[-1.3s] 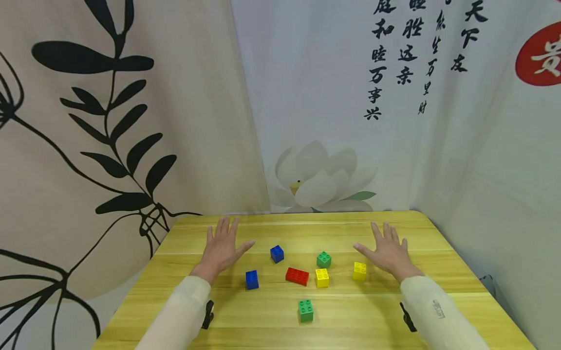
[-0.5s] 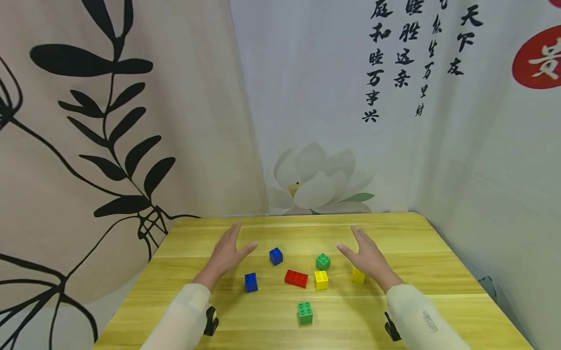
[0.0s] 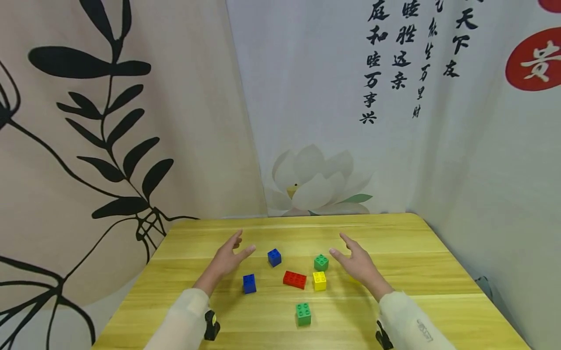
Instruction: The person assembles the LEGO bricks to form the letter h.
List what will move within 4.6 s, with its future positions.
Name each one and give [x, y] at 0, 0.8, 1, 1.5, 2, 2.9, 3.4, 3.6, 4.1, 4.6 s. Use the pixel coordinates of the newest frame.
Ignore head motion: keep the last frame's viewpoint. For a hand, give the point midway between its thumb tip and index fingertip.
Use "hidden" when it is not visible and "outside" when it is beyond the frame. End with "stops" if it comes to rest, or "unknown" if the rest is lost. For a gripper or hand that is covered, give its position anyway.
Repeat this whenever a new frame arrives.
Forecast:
blue square brick: [249, 284] [249, 284] [249, 284] [249, 284] [249, 284] [249, 284] [249, 282] [250, 277] [266, 273] [276, 281]
green square brick: [303, 314] [303, 314] [303, 314] [303, 314] [303, 314] [293, 305] [284, 299] stops
left hand: [243, 238] [241, 257] [241, 262] [242, 275] [242, 280] [243, 282] [242, 281] [245, 276] [259, 271] [272, 279]
right hand: [330, 240] [315, 258] [311, 265] [305, 282] [300, 301] [290, 303] [282, 298] stops

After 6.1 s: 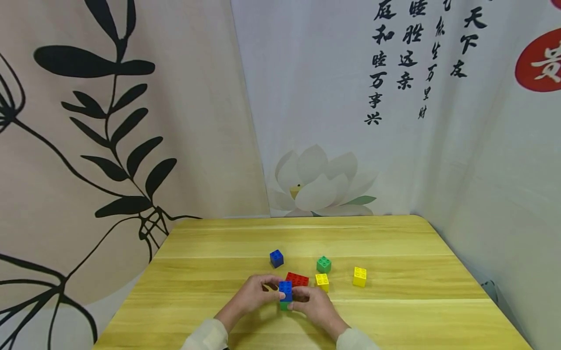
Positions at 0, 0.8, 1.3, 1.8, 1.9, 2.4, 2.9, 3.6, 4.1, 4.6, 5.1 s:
blue square brick: [286, 291] [285, 291] [280, 290] [262, 285] [259, 283] [248, 280] stops
green square brick: [286, 305] [285, 306] [280, 305] [263, 299] [260, 298] [250, 295] stops
left hand: [280, 288] [281, 288] [275, 286] [258, 280] [255, 279] [241, 275] [244, 263] [266, 250] [285, 255] [299, 271] [305, 286]
right hand: [282, 299] [282, 299] [285, 298] [289, 295] [290, 295] [294, 292] [299, 289] [307, 278] [320, 272] [333, 266] [349, 265]

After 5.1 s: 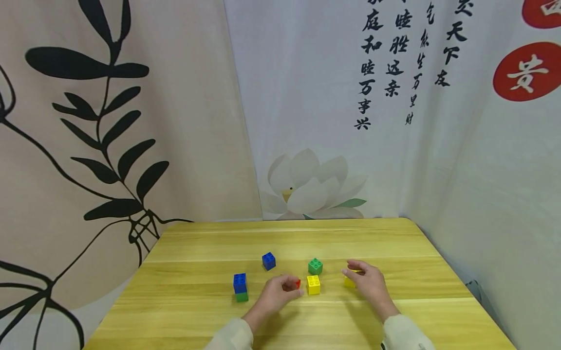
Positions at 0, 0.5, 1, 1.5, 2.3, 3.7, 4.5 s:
yellow square brick: [349, 281] [349, 281] [349, 281] [349, 277] [347, 277] [325, 274] [322, 278]
long red brick: [298, 283] [298, 283] [298, 283] [287, 272] stops
left hand: [296, 287] [298, 287] [304, 282] [307, 282] [314, 288] stops
right hand: [340, 266] [351, 268] [350, 271] [348, 272] [343, 274] [322, 273] [317, 276]

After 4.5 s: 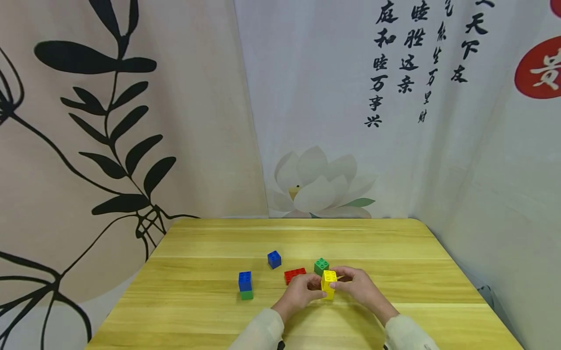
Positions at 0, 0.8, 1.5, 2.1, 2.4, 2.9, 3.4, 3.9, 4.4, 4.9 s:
left hand: [321, 289] [322, 290] [322, 290] [322, 289] [322, 289] [320, 288] [318, 287] [314, 281] [309, 274] [302, 263]

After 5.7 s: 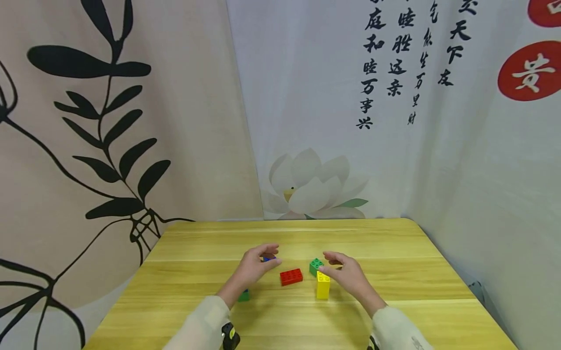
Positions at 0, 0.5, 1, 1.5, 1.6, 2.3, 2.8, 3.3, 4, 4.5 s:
long red brick: [291, 277] [291, 277] [291, 277] [291, 277] [293, 276] [291, 276] [285, 275] [282, 275] stops
left hand: [276, 252] [262, 249] [245, 250] [232, 260] [231, 262] [232, 274] [234, 276] stops
right hand: [315, 259] [302, 257] [283, 263] [281, 272] [282, 274] [285, 273] [283, 277] [284, 277] [282, 279] [280, 282]

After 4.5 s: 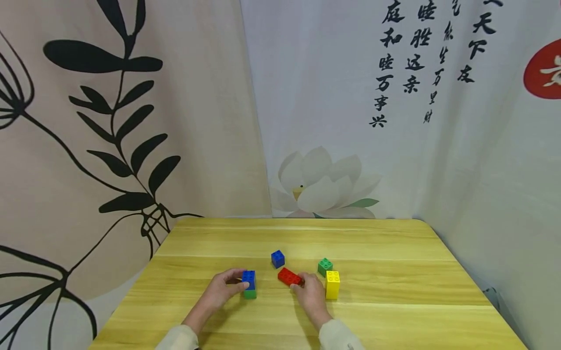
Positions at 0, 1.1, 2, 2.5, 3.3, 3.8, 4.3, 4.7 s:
blue square brick: [249, 280] [255, 279] [271, 279] [285, 278] [304, 281] [313, 281] [316, 282] [317, 283]
green square brick: [250, 294] [256, 292] [272, 291] [285, 291] [303, 294] [311, 294] [314, 294] [316, 294]
long red brick: [289, 277] [282, 258] [309, 246] [317, 247] [324, 254] [326, 258] [325, 265] [324, 270]
left hand: [243, 276] [249, 276] [266, 276] [279, 276] [299, 278] [307, 278] [309, 278] [312, 278]
right hand: [289, 281] [283, 262] [310, 248] [318, 249] [326, 254] [328, 259] [325, 265] [324, 268]

